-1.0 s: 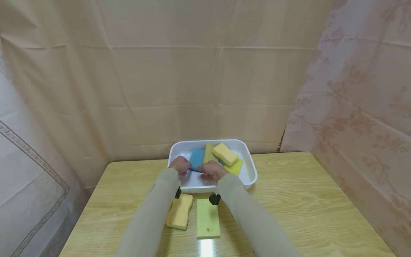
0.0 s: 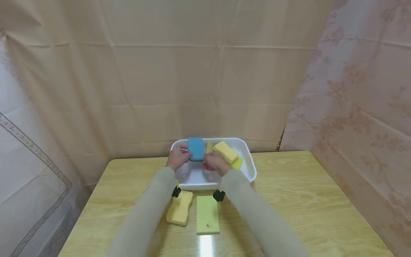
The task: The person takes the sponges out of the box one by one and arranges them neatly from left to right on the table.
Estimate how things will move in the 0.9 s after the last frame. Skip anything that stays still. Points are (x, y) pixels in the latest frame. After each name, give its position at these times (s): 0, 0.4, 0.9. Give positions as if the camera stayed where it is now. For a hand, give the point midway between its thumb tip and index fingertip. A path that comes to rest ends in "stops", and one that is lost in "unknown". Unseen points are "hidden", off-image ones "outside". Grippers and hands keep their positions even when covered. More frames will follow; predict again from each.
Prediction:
blue sponge: (196, 149) (200, 142) (208, 144)
left hand: (191, 152) (194, 144) (201, 146)
right hand: (204, 158) (209, 144) (215, 145)

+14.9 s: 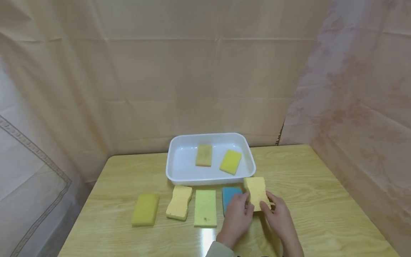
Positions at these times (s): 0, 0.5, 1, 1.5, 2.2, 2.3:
left hand: (252, 199) (255, 207) (257, 211) (257, 211) (247, 197) (242, 189)
right hand: (262, 196) (265, 199) (265, 201) (265, 201) (261, 188) (256, 183)

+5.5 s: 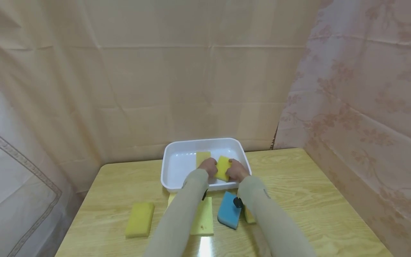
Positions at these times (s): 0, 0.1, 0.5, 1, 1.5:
bright yellow rectangular sponge: (223, 168) (223, 168) (223, 168) (223, 168) (223, 159)
left hand: (216, 167) (216, 167) (216, 167) (216, 167) (216, 159)
right hand: (229, 167) (229, 167) (229, 168) (229, 166) (228, 153)

